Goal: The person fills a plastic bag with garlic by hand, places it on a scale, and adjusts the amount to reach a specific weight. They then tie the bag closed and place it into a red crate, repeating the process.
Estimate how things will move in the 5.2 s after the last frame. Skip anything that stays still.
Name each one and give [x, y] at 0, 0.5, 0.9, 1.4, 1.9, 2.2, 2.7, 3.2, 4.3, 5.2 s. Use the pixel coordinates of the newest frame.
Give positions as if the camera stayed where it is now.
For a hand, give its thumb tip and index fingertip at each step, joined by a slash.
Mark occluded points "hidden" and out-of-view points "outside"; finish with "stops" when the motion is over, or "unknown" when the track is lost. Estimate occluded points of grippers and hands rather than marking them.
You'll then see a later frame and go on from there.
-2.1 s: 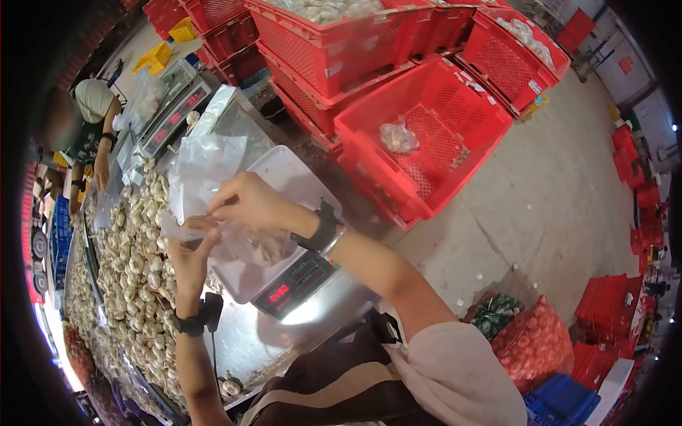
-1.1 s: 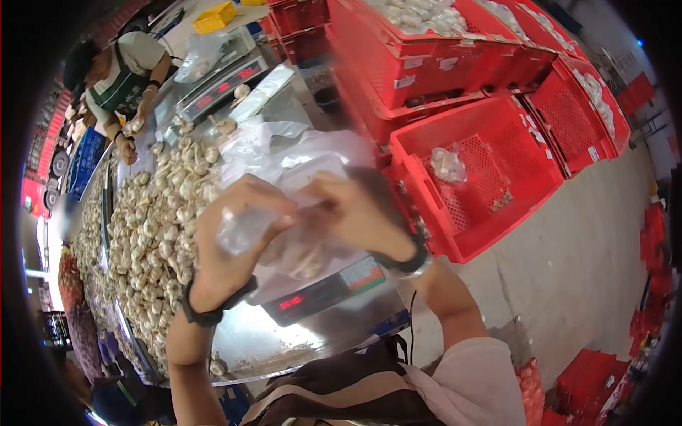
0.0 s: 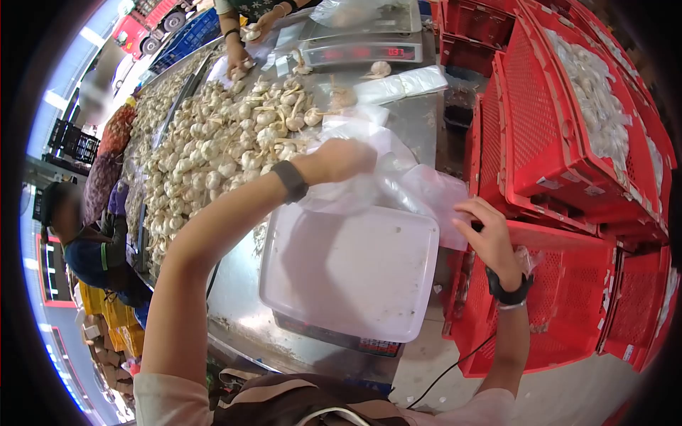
bunch of empty clear plastic bags: [346, 179] [291, 117] [184, 93] [135, 212] [232, 329] [222, 326] [232, 337] stops
clear plastic bag for garlic: hidden hidden hidden hidden [189, 243] [191, 279] [185, 274] [188, 288] [168, 310] [195, 302]
left hand: [363, 169]/[362, 165] [270, 98]/[269, 98] [160, 116]/[161, 115] [127, 203]/[129, 200] [204, 293]/[212, 286] [184, 288]/[187, 286] [173, 291]/[174, 288] [176, 288]/[178, 285] [161, 303]/[168, 299] [180, 291]/[187, 288]
right hand: [460, 221]/[461, 208] [305, 154]/[305, 133] [338, 128]/[334, 123] [313, 107]/[300, 94] [206, 276]/[190, 262] [197, 300]/[194, 284] [220, 193]/[227, 168] [235, 202]/[254, 182] [169, 293]/[172, 286] [189, 216]/[196, 200]

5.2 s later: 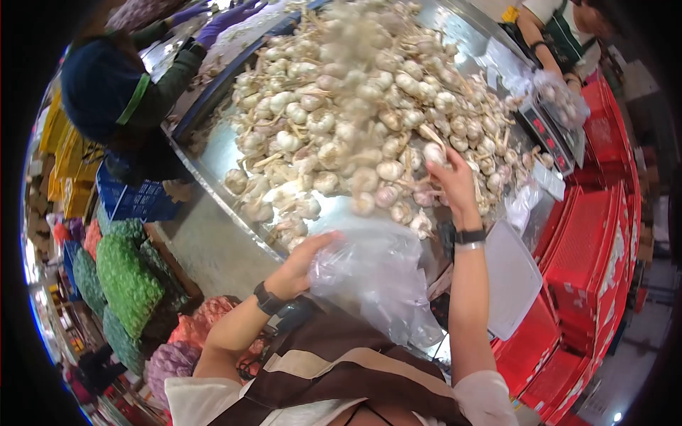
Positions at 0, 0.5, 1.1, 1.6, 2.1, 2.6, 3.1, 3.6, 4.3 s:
clear plastic bag for garlic: [368, 266] [337, 315] [311, 315] [392, 293] [392, 212] [415, 170] [479, 209] [540, 296] [559, 317]
garlic bulb with stem: [435, 152] [243, 312] hidden hidden hidden hidden hidden hidden hidden
left hand: [332, 236]/[343, 236] [346, 262]/[355, 257] [331, 258]/[346, 255] [352, 244]/[365, 240] [352, 178]/[355, 182] [370, 139]/[376, 139] [410, 166]/[418, 159] [523, 244]/[523, 240] [494, 287]/[504, 285]
right hand: [428, 165]/[434, 150] [232, 303]/[241, 301] [329, 264]/[330, 214] [436, 267]/[430, 258] [437, 173]/[427, 168] [453, 161]/[441, 153] [516, 218]/[507, 200] [557, 303]/[555, 291] [527, 310]/[537, 299]

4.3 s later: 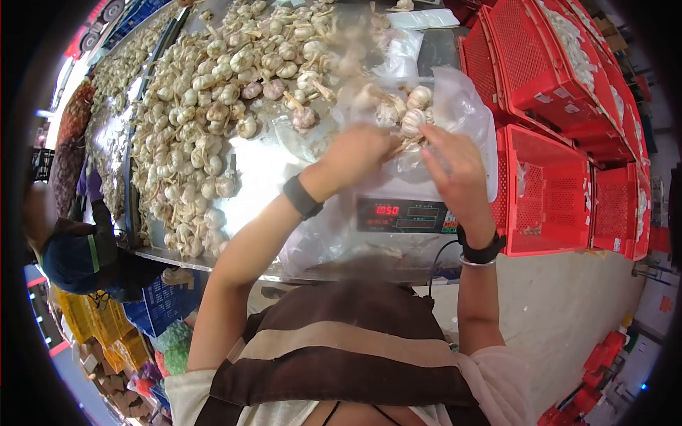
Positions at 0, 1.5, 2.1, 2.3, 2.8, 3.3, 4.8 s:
clear plastic bag for garlic: [418, 119] [418, 119] [392, 168] [377, 175] [369, 160] [389, 144] [448, 133]
large garlic bulb: [413, 124] [433, 172] [238, 133] hidden hidden hidden hidden
white garlic bulb: hidden hidden hidden [244, 145] [301, 119] hidden hidden
garlic bulb with stem: hidden hidden [344, 96] [344, 96] [344, 96] [322, 111] hidden
left hand: [382, 158]/[397, 147] [420, 208]/[422, 155] [248, 138]/[229, 132] [254, 150]/[236, 142] [296, 121]/[294, 108] [297, 101]/[323, 98] [338, 60]/[356, 57]
right hand: [435, 151]/[434, 129] [441, 188]/[429, 153] [464, 173]/[463, 157] [458, 175]/[456, 162] [439, 172]/[439, 158] [460, 170]/[467, 154] [563, 123]/[559, 115]

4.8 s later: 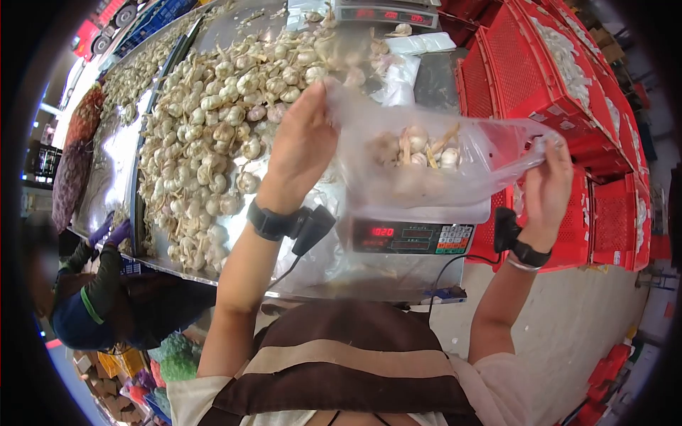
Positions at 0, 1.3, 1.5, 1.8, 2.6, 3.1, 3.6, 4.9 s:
clear plastic bag for garlic: [426, 158] [414, 169] [422, 171] [415, 175] [411, 171] [469, 179] [525, 211] hidden
left hand: [331, 92]/[347, 88] [367, 178]/[374, 168] [418, 152]/[418, 140] [417, 147]/[416, 141] [379, 171]/[377, 168] [428, 180]/[425, 140] [379, 216]/[377, 187] [261, 220]/[263, 224]
right hand: [547, 140]/[543, 133] [479, 123]/[469, 126] [445, 121]/[435, 128] [428, 155]/[418, 142] [423, 142]/[424, 131] [476, 162]/[455, 158] [532, 219]/[525, 209] [528, 168]/[525, 160]

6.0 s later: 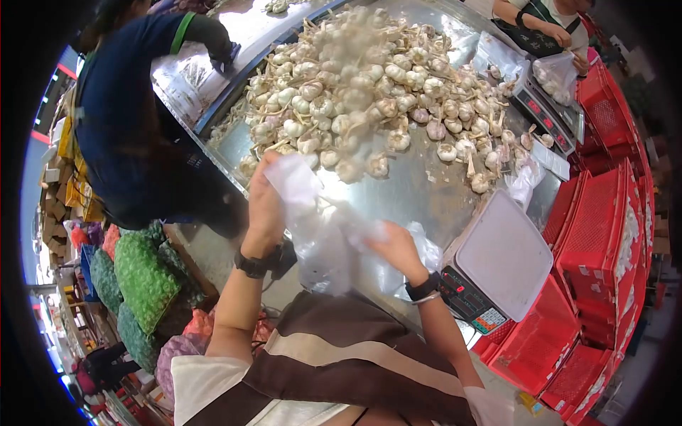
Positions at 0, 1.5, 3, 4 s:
clear plastic bag for garlic: [318, 229] [335, 212] [358, 145] [501, 208]
left hand: [275, 163]/[287, 155] [288, 196]/[286, 197] [323, 119]/[329, 119] [483, 150]/[489, 146]
right hand: [368, 238]/[375, 230] [385, 215]/[383, 220] [401, 108]/[387, 111] [572, 233]/[565, 216]

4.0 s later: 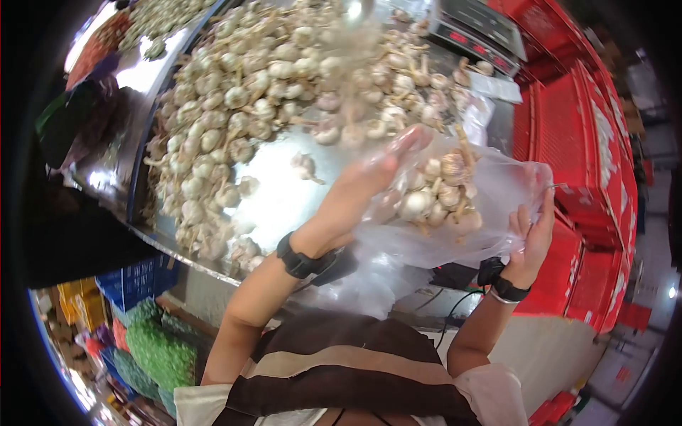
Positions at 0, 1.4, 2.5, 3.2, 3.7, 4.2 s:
clear plastic bag for garlic: [448, 200] [477, 215] [467, 212] [480, 215] [461, 213] [460, 211]
large white garlic bulb: hidden [371, 143] [455, 189] [455, 189] hidden hidden
garlic bulb with long stem: hidden hidden [331, 159] [448, 217] [446, 225] [446, 225]
left hand: [395, 157]/[408, 131] [420, 182]/[395, 125] [344, 175]/[336, 152] [467, 242]/[468, 205] [353, 119]/[347, 110] [270, 73]/[251, 62]
right hand: [547, 191]/[533, 169] [500, 249]/[505, 240] [512, 245]/[513, 240] [513, 253]/[516, 248] [513, 248]/[515, 242] [504, 234]/[503, 227]

